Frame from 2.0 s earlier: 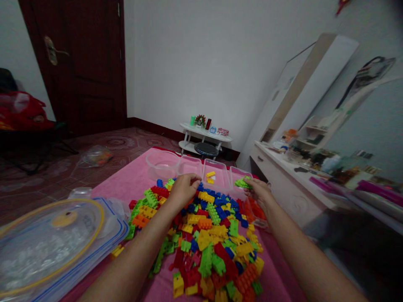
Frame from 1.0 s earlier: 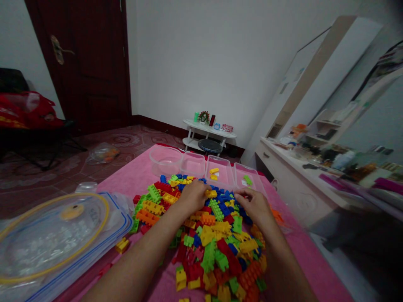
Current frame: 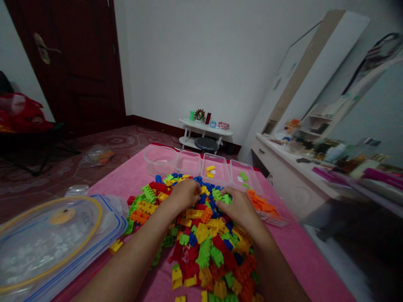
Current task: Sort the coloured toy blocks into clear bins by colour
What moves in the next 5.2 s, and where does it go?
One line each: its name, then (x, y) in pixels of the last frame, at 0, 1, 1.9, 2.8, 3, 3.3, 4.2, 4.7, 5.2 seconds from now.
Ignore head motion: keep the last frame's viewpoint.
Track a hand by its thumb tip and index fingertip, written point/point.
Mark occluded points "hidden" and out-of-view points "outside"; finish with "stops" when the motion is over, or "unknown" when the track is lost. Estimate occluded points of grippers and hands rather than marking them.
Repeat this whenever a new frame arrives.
green studded block: (224, 199) (243, 176) stops
small blue blocks: hidden (222, 192) (220, 193) (172, 146) (167, 155) (160, 169) (160, 169) hidden hidden
long blue blocks: hidden hidden hidden hidden hidden (200, 181) (201, 179) (196, 163) (163, 159)
left hand: (199, 198)/(201, 194) (204, 191)/(205, 189) unknown
right hand: (220, 201)/(220, 195) (221, 198)/(221, 192) (217, 197)/(213, 185) (225, 193)/(220, 189) (225, 193)/(220, 189) (221, 197)/(217, 192) (219, 196)/(214, 194) (216, 198)/(211, 197) (215, 200)/(209, 199)

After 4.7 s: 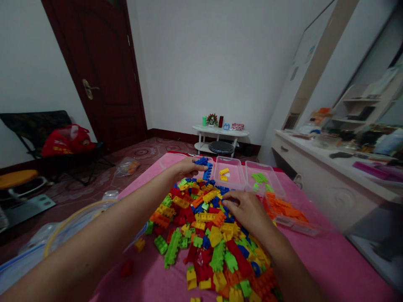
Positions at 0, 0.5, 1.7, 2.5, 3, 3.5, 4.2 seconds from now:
long blue blocks: (203, 166) (176, 165) (170, 171) stops
red blocks: hidden hidden hidden hidden (210, 190) (203, 168) (194, 169)
left hand: (209, 170)/(201, 170) (180, 170)/(178, 164) (212, 208)/(215, 198) (184, 220)/(188, 213) (211, 189)/(215, 187) (209, 168)/(209, 168) (209, 202)/(218, 193)
right hand: (226, 200)/(221, 199) (225, 203)/(219, 201) (230, 202)/(226, 199) (245, 222)/(239, 219) (229, 191)/(227, 188) (237, 187)/(235, 186) (233, 207)/(229, 203)

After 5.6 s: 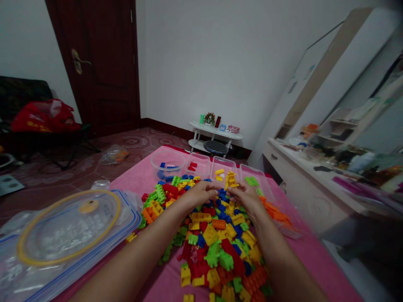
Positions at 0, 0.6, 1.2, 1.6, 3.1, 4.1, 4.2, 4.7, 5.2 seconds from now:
small yellow blocks: hidden hidden (212, 213) (222, 205) (224, 172) hidden hidden hidden hidden
lime green blocks: hidden hidden hidden hidden (241, 200) hidden hidden (257, 187) (257, 187)
left hand: (220, 195)/(224, 191) (213, 203)/(217, 202) (208, 221)/(204, 218) (228, 200)/(226, 189) (209, 198)/(214, 194) (204, 184)/(205, 180) (197, 181)/(198, 177) (168, 194)/(174, 186) (177, 179)/(178, 175)
right hand: (227, 188)/(229, 185) (235, 195)/(234, 192) (233, 204)/(233, 200) (221, 204)/(219, 194) (239, 204)/(238, 198) unknown

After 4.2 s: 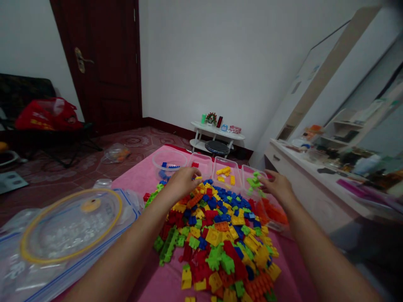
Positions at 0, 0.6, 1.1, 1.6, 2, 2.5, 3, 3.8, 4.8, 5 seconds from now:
bunch of green studded blocks: hidden hidden hidden hidden (226, 203) (224, 204) (212, 208) (223, 200) (252, 189) (260, 188)
left hand: (200, 181)/(201, 178) (170, 194)/(176, 186) (180, 179)/(180, 175) (197, 193)/(197, 192) (204, 194)/(208, 194) (165, 209)/(173, 202) (199, 201)/(196, 203) (181, 203)/(182, 185) outside/(186, 264) (174, 283)/(195, 243)

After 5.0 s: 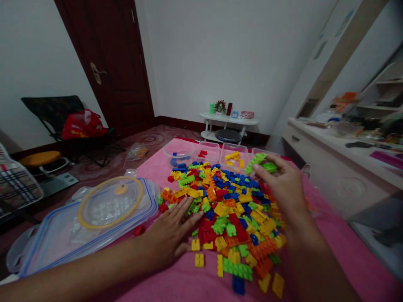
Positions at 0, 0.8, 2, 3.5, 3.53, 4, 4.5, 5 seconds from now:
bunch of green studded blocks: (261, 164) (247, 176) (263, 164) stops
orange block: hidden hidden (229, 203) (236, 182) (241, 180) (275, 186) (283, 189) (283, 189)
orange studded block: hidden hidden hidden (236, 204) (236, 204) (236, 204) (230, 202) (229, 197)
left hand: (186, 244)/(202, 215) (231, 191)/(229, 181) (222, 177)/(226, 176) (232, 181)/(230, 182) (230, 182)/(229, 183) (212, 200)/(218, 191) (214, 200)/(216, 200) (217, 200)/(220, 201)
right hand: (253, 165)/(258, 156) (248, 173)/(250, 172) (235, 206)/(222, 199) (236, 182)/(234, 175) (241, 181)/(241, 174) (277, 178)/(278, 171) (236, 207)/(231, 198) (232, 197)/(229, 192)

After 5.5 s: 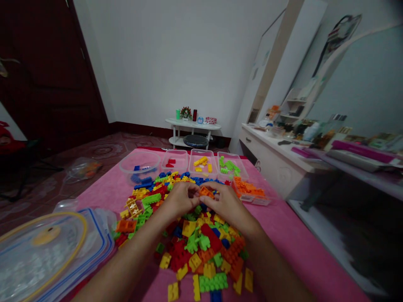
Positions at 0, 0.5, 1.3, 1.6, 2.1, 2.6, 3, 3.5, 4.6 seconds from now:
orange studded block: (206, 193) (248, 187) stops
bunch of yellow blocks: hidden (219, 202) (217, 194) (208, 194) (227, 211) (210, 194) (202, 196) (203, 167) (194, 164)
left hand: (201, 200)/(203, 200) (200, 197)/(203, 194) (194, 197)/(198, 193) (211, 197)/(209, 183) (200, 196)/(202, 191) (207, 190)/(205, 181) (199, 185)/(201, 180) (180, 178)/(185, 177) (146, 190)/(149, 187)
right hand: (203, 198)/(197, 190) (250, 176)/(254, 169) (220, 198)/(212, 190) (210, 199)/(202, 188) (232, 218)/(223, 211) (209, 198)/(203, 184) (203, 202)/(199, 194) (204, 165)/(202, 159) (200, 192)/(198, 187)

